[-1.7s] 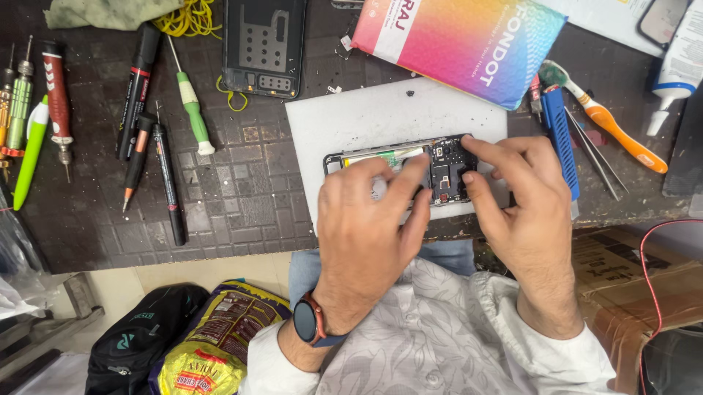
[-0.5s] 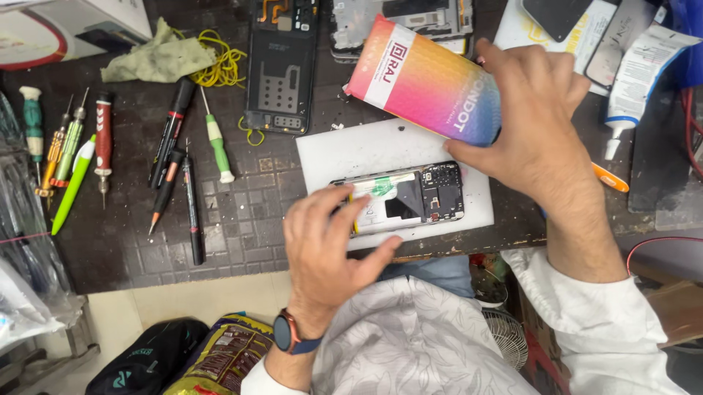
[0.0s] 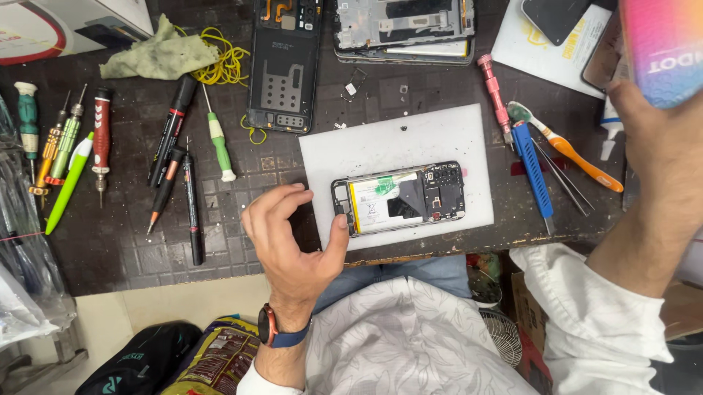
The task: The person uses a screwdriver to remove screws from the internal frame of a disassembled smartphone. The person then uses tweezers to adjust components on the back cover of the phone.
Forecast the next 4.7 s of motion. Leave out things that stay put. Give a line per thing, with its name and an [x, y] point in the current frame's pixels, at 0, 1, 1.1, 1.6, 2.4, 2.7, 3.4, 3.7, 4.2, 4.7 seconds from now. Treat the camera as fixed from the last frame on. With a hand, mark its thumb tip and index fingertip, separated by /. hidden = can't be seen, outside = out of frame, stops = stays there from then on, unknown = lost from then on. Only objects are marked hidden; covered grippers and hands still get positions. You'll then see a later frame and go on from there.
colorful cardboard box: [666, 46] [693, 47] stops
pink precision screwdriver: [495, 99] [481, 65] [482, 58] outside [266, 28] [266, 41] [437, 40] [497, 154] [487, 169] [481, 168]
opened smartphone with exposed battery: [398, 199] [398, 199] [398, 199] [398, 199] [398, 199] [398, 199] [398, 199] [398, 199] [398, 199] [408, 188]
left hand: [339, 215]/[306, 194] [324, 213]/[307, 196] [318, 213]/[306, 196] [318, 210]/[305, 196] [316, 206]/[305, 195] [317, 205]/[304, 195] [321, 209]/[304, 198] [374, 224]/[366, 213] [428, 204]/[428, 183] [427, 204]/[429, 191]
right hand: [613, 89]/[648, 76] [484, 100]/[498, 82] [492, 85]/[502, 75] [528, 28]/[544, 19] [303, 48]/[297, 23] [300, 62]/[299, 38] [492, 68]/[546, 19] [492, 175]/[559, 157] [470, 191]/[531, 171] [466, 192]/[525, 174]

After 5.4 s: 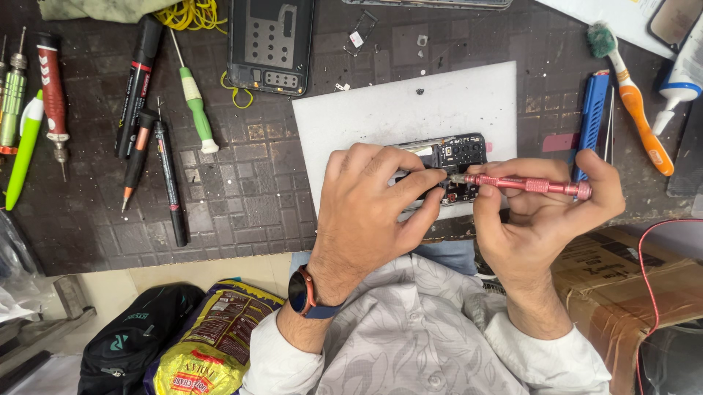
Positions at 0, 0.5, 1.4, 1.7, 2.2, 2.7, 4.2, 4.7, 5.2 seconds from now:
pink precision screwdriver: [523, 184] [517, 190] [465, 192] [457, 189] [454, 190] hidden [473, 198] [419, 44] outside
opened smartphone with exposed battery: [417, 170] [418, 170] [412, 178] [407, 178] [405, 175] [404, 192] [405, 183] [408, 192] [402, 189]
left hand: [439, 194]/[438, 177] [437, 194]/[436, 175] [393, 197]/[374, 151] [369, 192]/[340, 160] [389, 199]/[370, 160] [398, 223]/[375, 176] [378, 194]/[359, 160] [379, 198]/[360, 163] [370, 195]/[353, 159]
right hand: [487, 177]/[575, 162] [486, 183]/[567, 167] [485, 219]/[490, 188] [468, 227]/[485, 187] [462, 219]/[505, 212] [463, 237]/[509, 229] [451, 211]/[455, 185] [392, 93]/outside [240, 23]/outside

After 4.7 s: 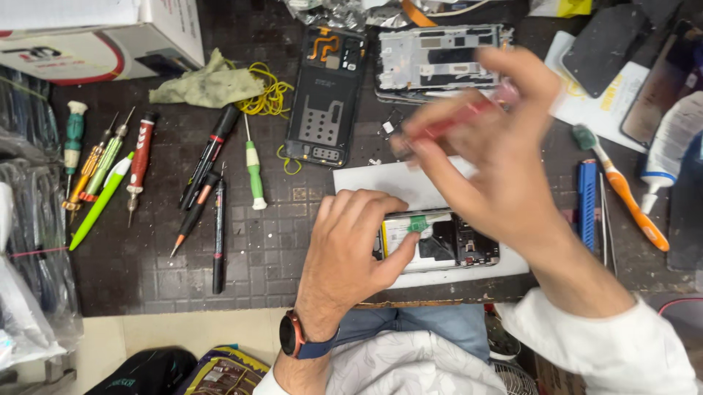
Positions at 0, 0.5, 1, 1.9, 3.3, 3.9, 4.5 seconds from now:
pink precision screwdriver: [453, 118] [323, 78] [420, 75] [566, 219] [532, 225] [537, 225] [538, 225]
opened smartphone with exposed battery: [433, 240] [421, 234] [424, 223] [441, 223] stops
left hand: [414, 236]/[400, 205] [407, 233]/[394, 202] [405, 225]/[391, 196] [416, 231]/[407, 201] stops
right hand: [431, 151]/[485, 77] [322, 103]/[314, 46] [404, 92]/[448, 22] [537, 214]/[599, 207] [521, 229]/[545, 207] [538, 236]/[574, 215] [538, 239]/[563, 222]

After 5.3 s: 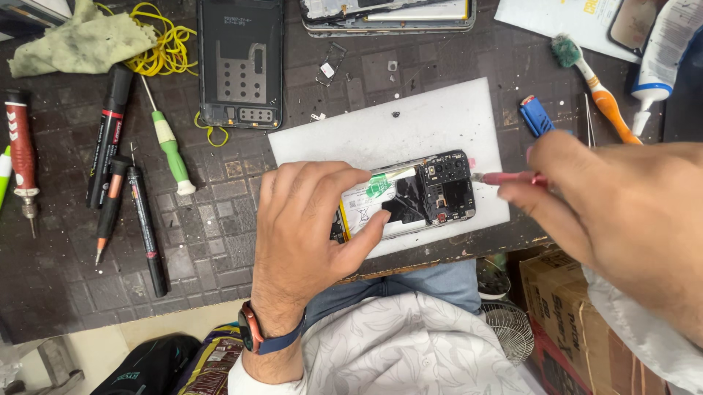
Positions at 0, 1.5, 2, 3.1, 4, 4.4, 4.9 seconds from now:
pink precision screwdriver: [512, 178] [338, 46] [526, 123] [518, 135] [492, 172] [489, 162] [484, 151]
right hand: [508, 193]/[542, 172] [346, 29]/[352, 19] [514, 122]/[558, 91] [500, 135]/[548, 108] [469, 176]/[484, 157] [462, 174]/[465, 137] [485, 158]/[533, 133]

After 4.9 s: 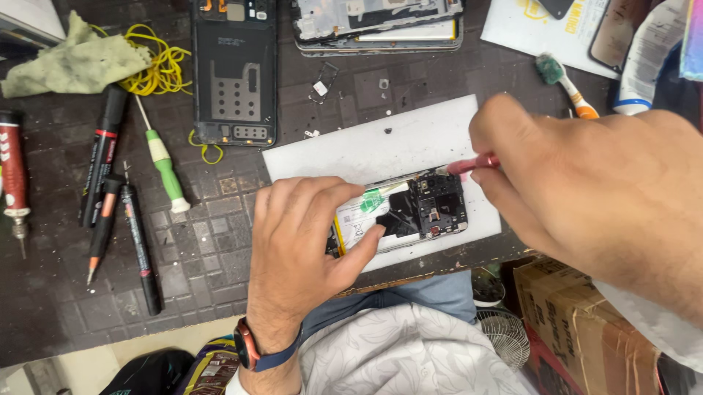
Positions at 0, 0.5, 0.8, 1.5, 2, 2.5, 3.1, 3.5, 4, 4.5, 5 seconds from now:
pink precision screwdriver: [475, 163] [475, 167] [475, 168] [476, 153] [503, 93] [341, 94] [428, 72] [544, 213] [537, 219] stops
left hand: [376, 230]/[355, 192] [376, 228]/[355, 192] [376, 228]/[355, 192] [376, 228]/[355, 192] [369, 227]/[351, 192] [369, 225]/[348, 188] [369, 227]/[349, 188] [385, 238]/[360, 190] [392, 243]/[363, 193] stops
right hand: [475, 171]/[521, 146] [468, 178]/[533, 167] [478, 178]/[523, 158] [474, 168]/[512, 134] [478, 99]/[541, 24] [334, 101]/[348, 61] [415, 85]/[478, 10] [520, 210]/[579, 186] [513, 219]/[572, 199] [510, 220]/[574, 207] [506, 220]/[571, 203]

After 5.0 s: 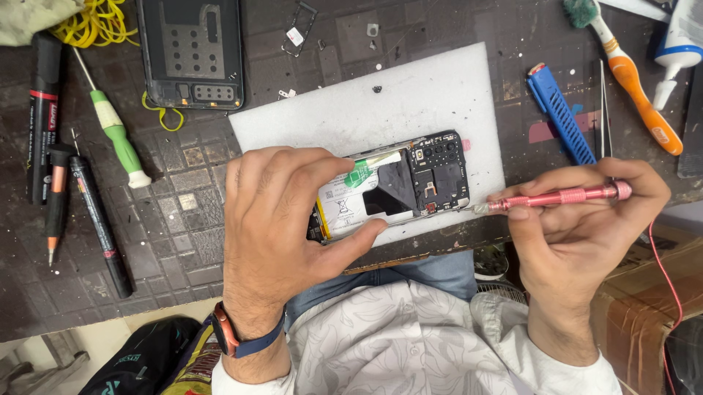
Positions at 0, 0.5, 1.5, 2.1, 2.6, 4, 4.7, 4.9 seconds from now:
pink precision screwdriver: [552, 199] [553, 198] [555, 198] [554, 210] [553, 231] [558, 214] [554, 212] [553, 212]
left hand: [379, 223]/[343, 167] [378, 221]/[342, 166] [379, 223]/[340, 167] [378, 224]/[339, 168] [377, 223]/[341, 169] [450, 265]/[456, 207] stops
right hand: [517, 193]/[599, 175] [520, 195]/[599, 178] [518, 201]/[596, 181] [516, 206]/[596, 198] [503, 217]/[605, 223] [521, 208]/[603, 198] [516, 205]/[600, 199] [516, 205]/[598, 197]

